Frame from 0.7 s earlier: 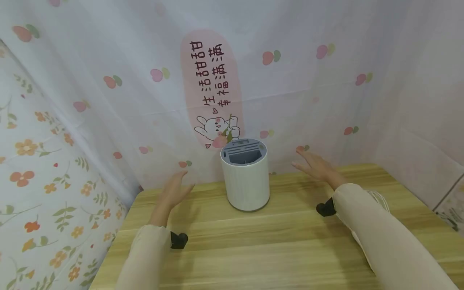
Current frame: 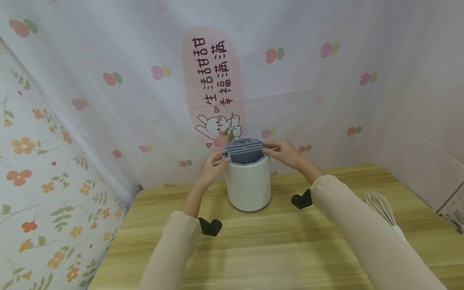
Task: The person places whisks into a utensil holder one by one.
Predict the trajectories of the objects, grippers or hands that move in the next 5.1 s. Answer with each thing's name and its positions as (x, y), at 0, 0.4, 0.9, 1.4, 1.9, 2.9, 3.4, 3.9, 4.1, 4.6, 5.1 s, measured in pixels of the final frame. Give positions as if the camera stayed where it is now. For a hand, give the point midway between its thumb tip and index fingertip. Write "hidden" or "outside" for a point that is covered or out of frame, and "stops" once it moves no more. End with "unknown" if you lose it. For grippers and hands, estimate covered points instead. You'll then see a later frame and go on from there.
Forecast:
white utensil holder with gray insert: (247, 176) (248, 177) (250, 183) (254, 192) (256, 203) (263, 223) (265, 233) stops
left hand: (230, 155) (231, 157) (232, 163) (235, 171) (236, 181) (239, 203) (241, 214) stops
right hand: (266, 147) (267, 150) (269, 155) (275, 164) (279, 174) (289, 195) (294, 207) (314, 197) (332, 193) (362, 218) (373, 239)

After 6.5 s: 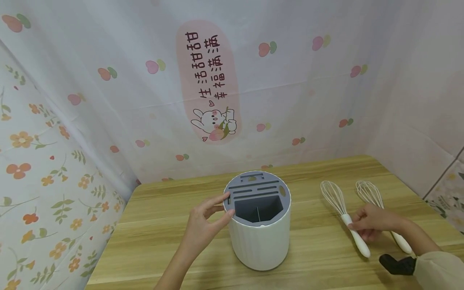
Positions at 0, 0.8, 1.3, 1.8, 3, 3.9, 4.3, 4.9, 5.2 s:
white whisk: (345, 217) (329, 210) (324, 208) (323, 207) (248, 185) (217, 201) (220, 201) (224, 200) (227, 200)
right hand: (359, 231) (341, 222) (336, 223) (337, 221) (270, 199) (235, 210) stops

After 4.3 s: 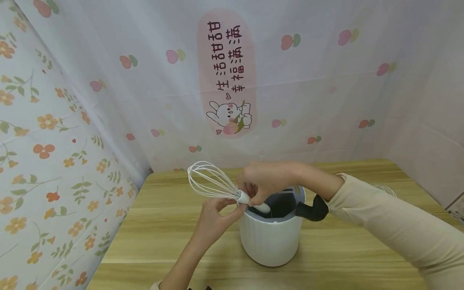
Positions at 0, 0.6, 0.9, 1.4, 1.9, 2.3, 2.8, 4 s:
white whisk: (236, 194) (239, 194) (242, 194) (249, 200) (255, 203) (260, 205) stops
right hand: (251, 204) (254, 207) (251, 205) (260, 204) (267, 201) (275, 200) (287, 191) (358, 181)

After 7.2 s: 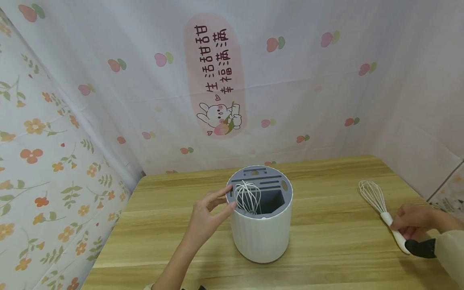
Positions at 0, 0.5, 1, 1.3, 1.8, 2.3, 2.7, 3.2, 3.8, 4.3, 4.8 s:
white whisk: hidden hidden (363, 194) (350, 188) (333, 184) (315, 182) (291, 188) (269, 173) (259, 178) (259, 183) (255, 187)

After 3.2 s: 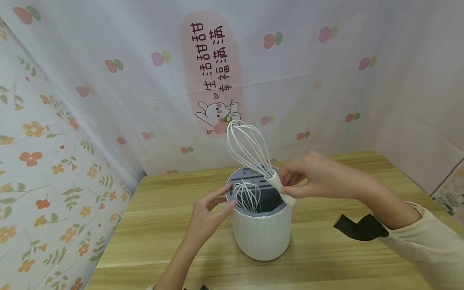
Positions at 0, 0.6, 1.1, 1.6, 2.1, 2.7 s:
white whisk: (268, 172) (258, 177) (258, 181) (255, 186) stops
right hand: (284, 192) (272, 194) (274, 197) (268, 199) (263, 199) (262, 195)

